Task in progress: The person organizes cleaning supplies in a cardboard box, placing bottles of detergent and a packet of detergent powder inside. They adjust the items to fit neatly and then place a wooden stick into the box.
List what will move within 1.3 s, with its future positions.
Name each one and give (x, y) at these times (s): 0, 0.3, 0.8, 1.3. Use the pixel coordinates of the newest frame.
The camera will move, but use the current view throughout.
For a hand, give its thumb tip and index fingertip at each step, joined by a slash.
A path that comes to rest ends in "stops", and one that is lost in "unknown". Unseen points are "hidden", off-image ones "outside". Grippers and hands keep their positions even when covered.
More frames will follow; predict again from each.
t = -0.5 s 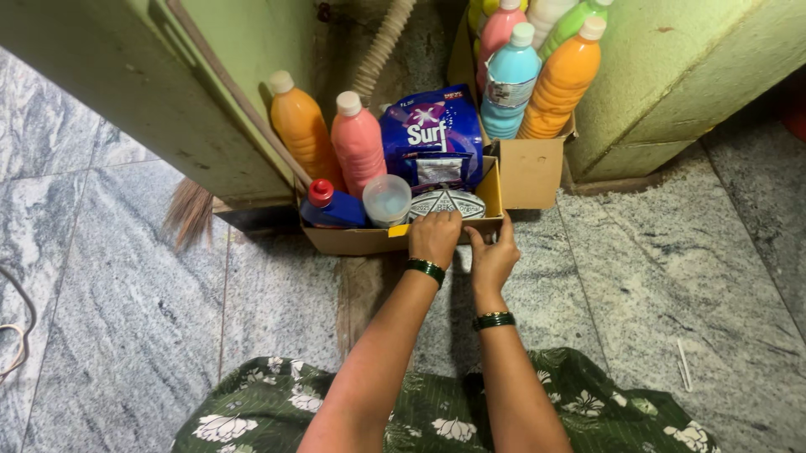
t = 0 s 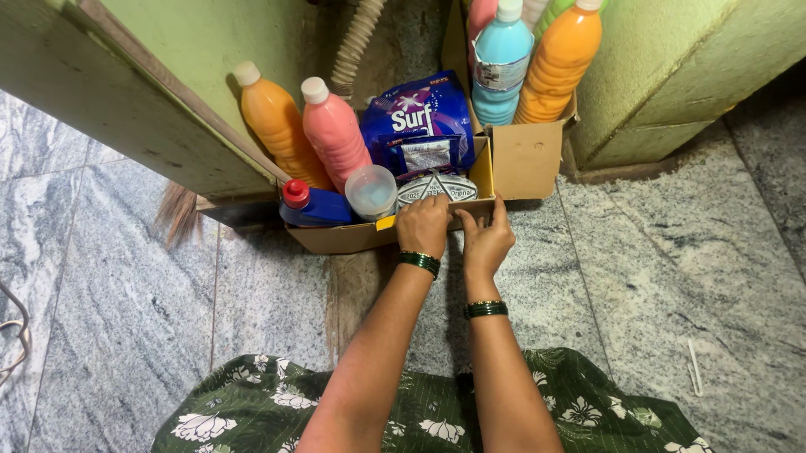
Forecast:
cardboard box with yellow lining holding cleaning supplies: (388, 218) (388, 219) (388, 220) (376, 243)
left hand: (449, 215)/(442, 210) (450, 216)/(442, 209) (441, 229)/(447, 202) (460, 266)/(462, 224)
right hand: (460, 211)/(495, 195) (461, 212)/(493, 193) (457, 227)/(497, 201) (473, 232)/(485, 201)

